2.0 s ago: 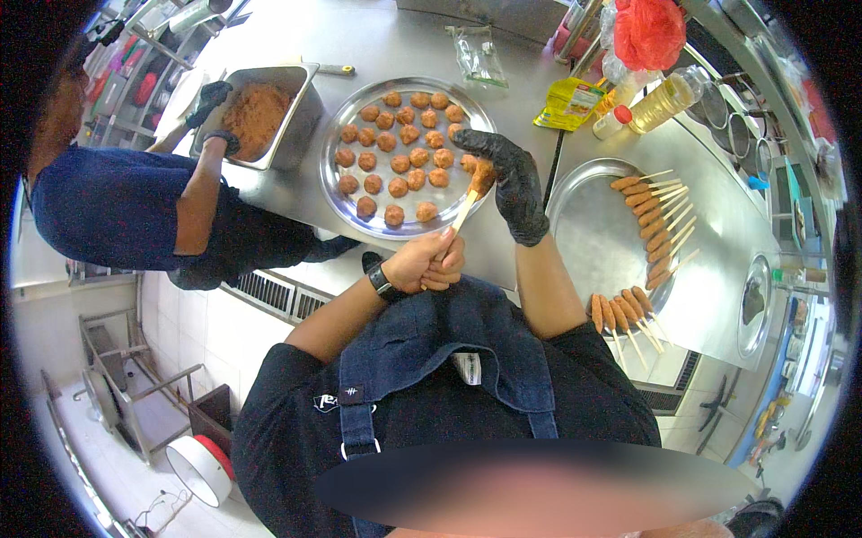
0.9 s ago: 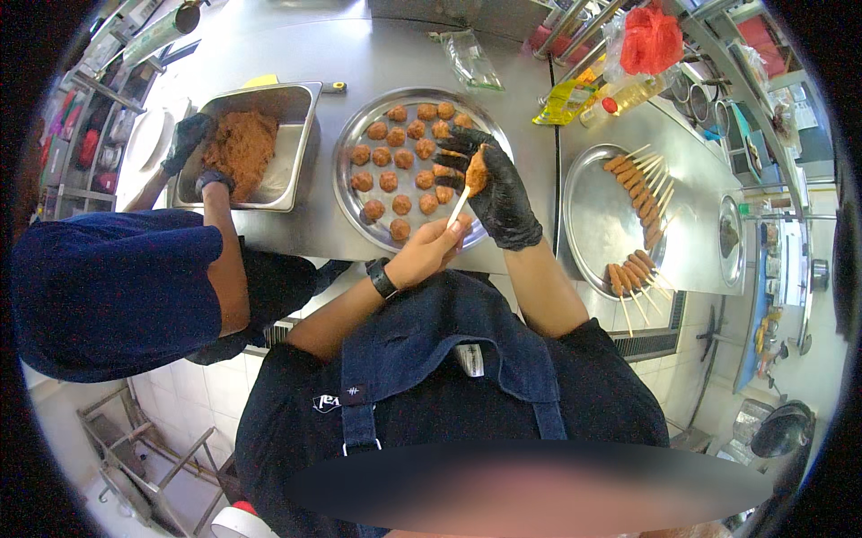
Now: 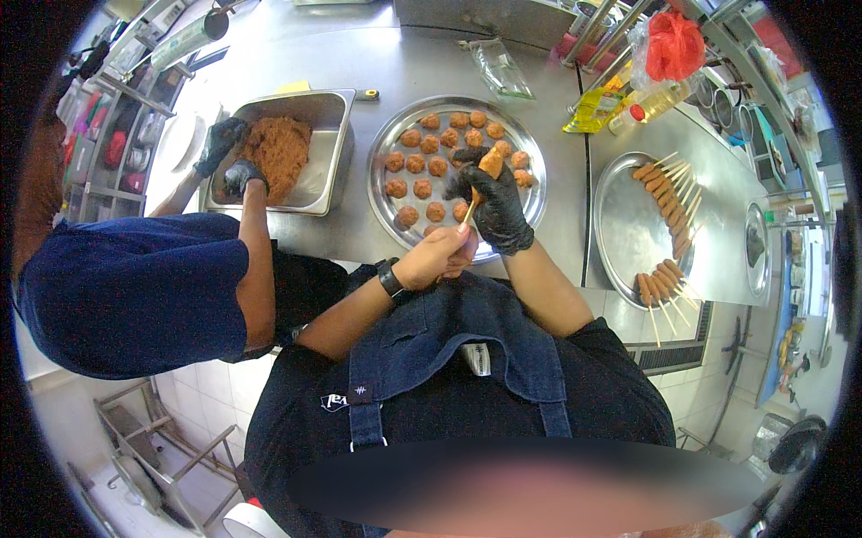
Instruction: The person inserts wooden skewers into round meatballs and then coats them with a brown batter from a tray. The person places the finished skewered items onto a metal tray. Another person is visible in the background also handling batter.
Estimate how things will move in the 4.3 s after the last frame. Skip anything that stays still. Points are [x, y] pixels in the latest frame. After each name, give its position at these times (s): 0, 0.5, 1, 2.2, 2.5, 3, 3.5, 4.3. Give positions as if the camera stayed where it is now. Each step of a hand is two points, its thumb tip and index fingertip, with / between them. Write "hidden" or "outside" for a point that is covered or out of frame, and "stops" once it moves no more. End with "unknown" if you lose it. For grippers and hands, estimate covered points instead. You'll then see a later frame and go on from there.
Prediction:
wooden skewer with meat paste: [482, 186] [488, 189] [489, 189] [490, 193] [494, 204] [493, 201] [484, 192] [498, 198]
left hand: [463, 223]/[464, 255] [474, 222]/[476, 244] [474, 226]/[478, 244] [469, 221]/[472, 256] [468, 222]/[468, 262] [464, 223]/[464, 264] [458, 219]/[460, 259] [472, 226]/[478, 251]
right hand: [468, 169]/[456, 161] [480, 162]/[470, 163] [475, 166]/[471, 168] [510, 152]/[493, 141] [522, 146]/[509, 151] [522, 139]/[501, 130] [482, 173]/[468, 158] [534, 142]/[505, 136]

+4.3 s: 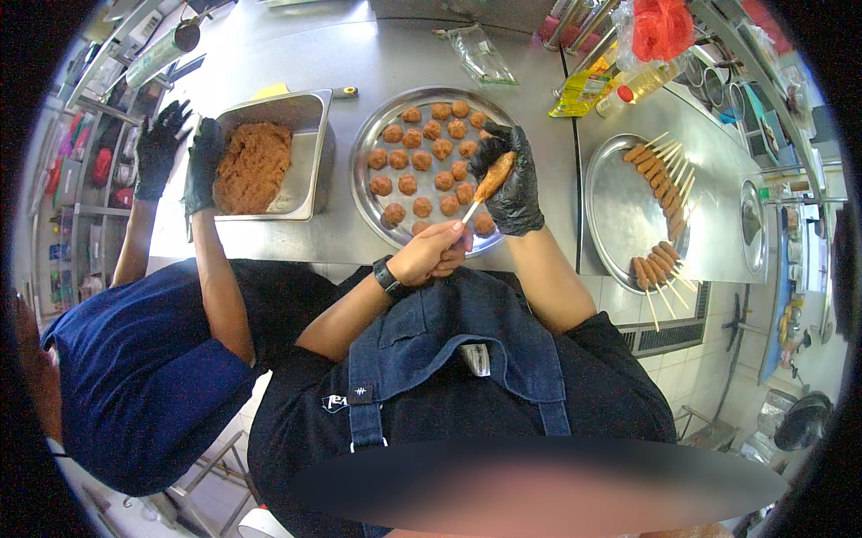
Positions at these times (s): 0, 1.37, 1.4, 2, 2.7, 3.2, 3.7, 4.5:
wooden skewer with meat paste: [483, 191] [463, 183] [462, 182] [443, 193] [438, 178] [438, 176] [443, 191] [439, 194]
left hand: [458, 221]/[467, 246] [448, 225]/[456, 245] [447, 225]/[456, 245] [435, 226]/[447, 249] [425, 216]/[440, 243] [428, 216]/[440, 240] [429, 216]/[438, 249] [420, 218]/[421, 258]
right hand: [519, 131]/[488, 126] [447, 175]/[441, 160] [445, 178]/[440, 162] [448, 145]/[434, 149] [421, 164]/[419, 159] [432, 159]/[425, 150] [454, 138]/[442, 145] [470, 124]/[437, 120]

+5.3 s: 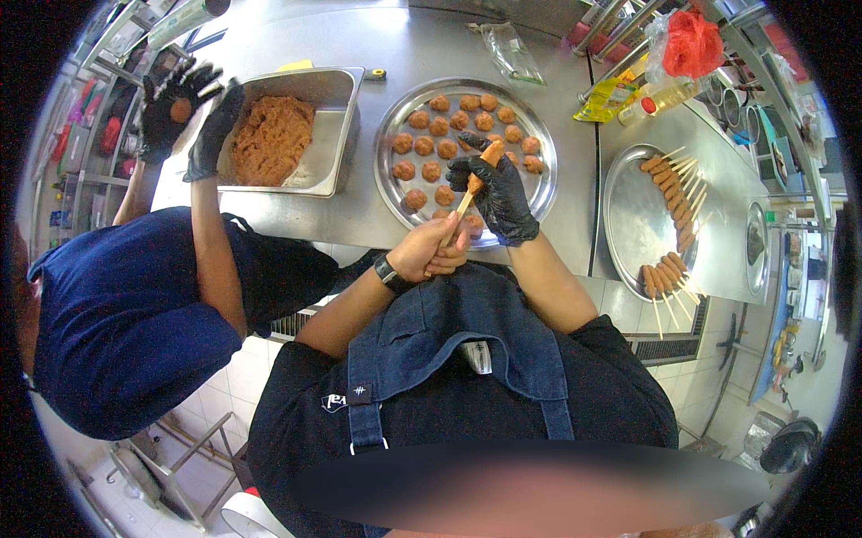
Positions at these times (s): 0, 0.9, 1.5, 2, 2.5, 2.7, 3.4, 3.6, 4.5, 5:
wooden skewer with meat paste: [475, 183] [477, 183] [482, 184] [474, 179] [480, 174] [488, 177] [532, 178] [552, 175] [569, 189] [577, 184]
left hand: [452, 210]/[457, 247] [454, 208]/[460, 243] [466, 216]/[475, 229] [464, 218]/[465, 228] [467, 210]/[477, 227] [469, 211]/[478, 232] [508, 212]/[512, 234] [530, 211]/[536, 233] [556, 221]/[554, 230] [557, 210]/[569, 236]
right hand: [471, 161]/[464, 147] [484, 160]/[474, 151] [542, 136]/[484, 119] [540, 138]/[496, 133] [526, 133]/[493, 125] [513, 142]/[477, 129] [541, 149]/[523, 126] [546, 168]/[538, 138] [617, 153]/[575, 136] [614, 142]/[578, 129]

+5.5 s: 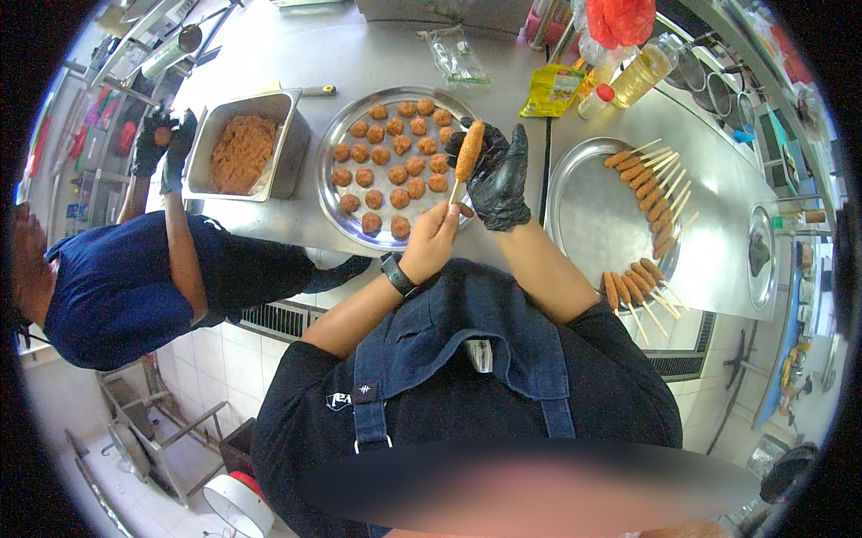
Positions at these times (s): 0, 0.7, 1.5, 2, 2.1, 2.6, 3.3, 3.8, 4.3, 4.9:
wooden skewer with meat paste: [463, 171] [466, 175] [458, 168] [466, 169] [474, 171] [454, 160] [464, 171] [446, 161] stops
right hand: [518, 128]/[470, 121] [513, 124]/[463, 117] [515, 126]/[466, 118] [518, 130]/[473, 121] [512, 129]/[472, 121] [442, 164]/[443, 143] [514, 135]/[459, 130] [432, 173]/[436, 159] [453, 161]/[445, 154] [445, 166]/[441, 145]

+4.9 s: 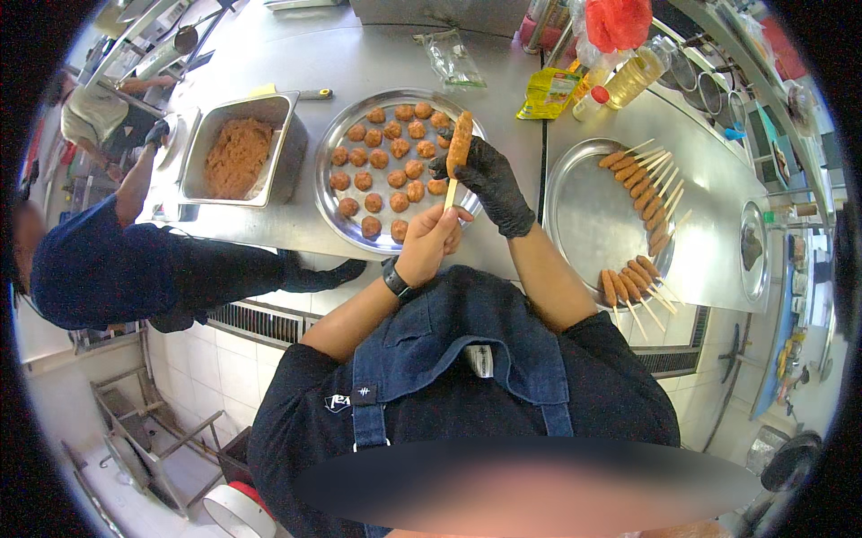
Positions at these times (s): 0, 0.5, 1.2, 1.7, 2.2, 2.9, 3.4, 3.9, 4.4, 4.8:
wooden skewer with meat paste: [455, 165] [478, 178] [542, 191] [609, 298] [613, 297] [608, 293] [608, 293] [608, 293] [608, 293] hidden
left hand: [449, 209]/[467, 220] [467, 217]/[478, 227] [488, 230]/[497, 228] [502, 243]/[509, 245] [498, 238]/[504, 241] [488, 240]/[493, 240] [418, 294]/[414, 293] [415, 390]/[431, 386] [386, 433]/[396, 426] [407, 469]/[417, 463]
right hand: [449, 168]/[444, 148] [515, 128]/[472, 117] [567, 149]/[542, 135] [589, 266]/[594, 267] [577, 262]/[587, 260] [582, 239]/[587, 235] [575, 219]/[573, 210] [547, 230]/[542, 221] [382, 410]/[372, 396] [341, 401]/[344, 394]

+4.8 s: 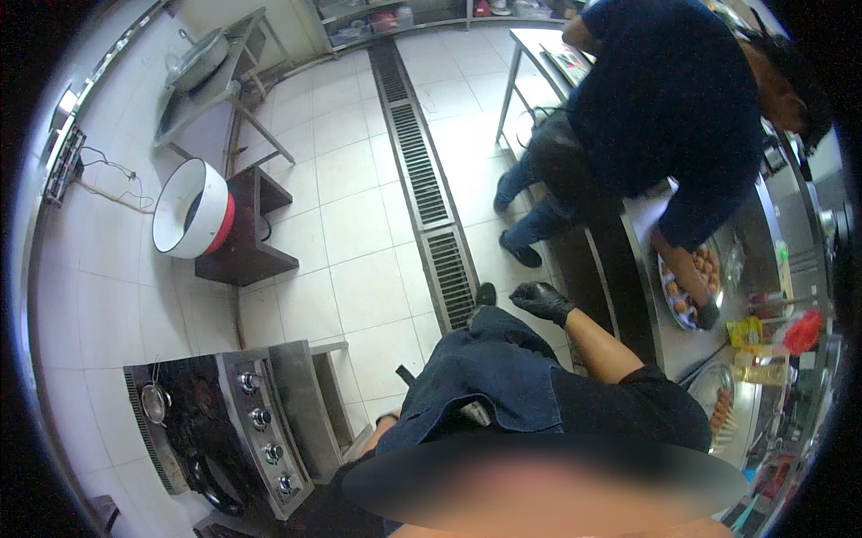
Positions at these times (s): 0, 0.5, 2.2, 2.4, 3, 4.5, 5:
left hand: [402, 395]/[408, 401] [359, 319]/[365, 328] [375, 48]/[372, 55] [396, 30]/[392, 34] outside stops
right hand: [514, 300]/[515, 299] [503, 254]/[507, 253] [489, 29]/[489, 33] [482, 43]/[482, 46] [444, 34]/[441, 37] [442, 41]/[437, 45] [441, 42]/[436, 46]

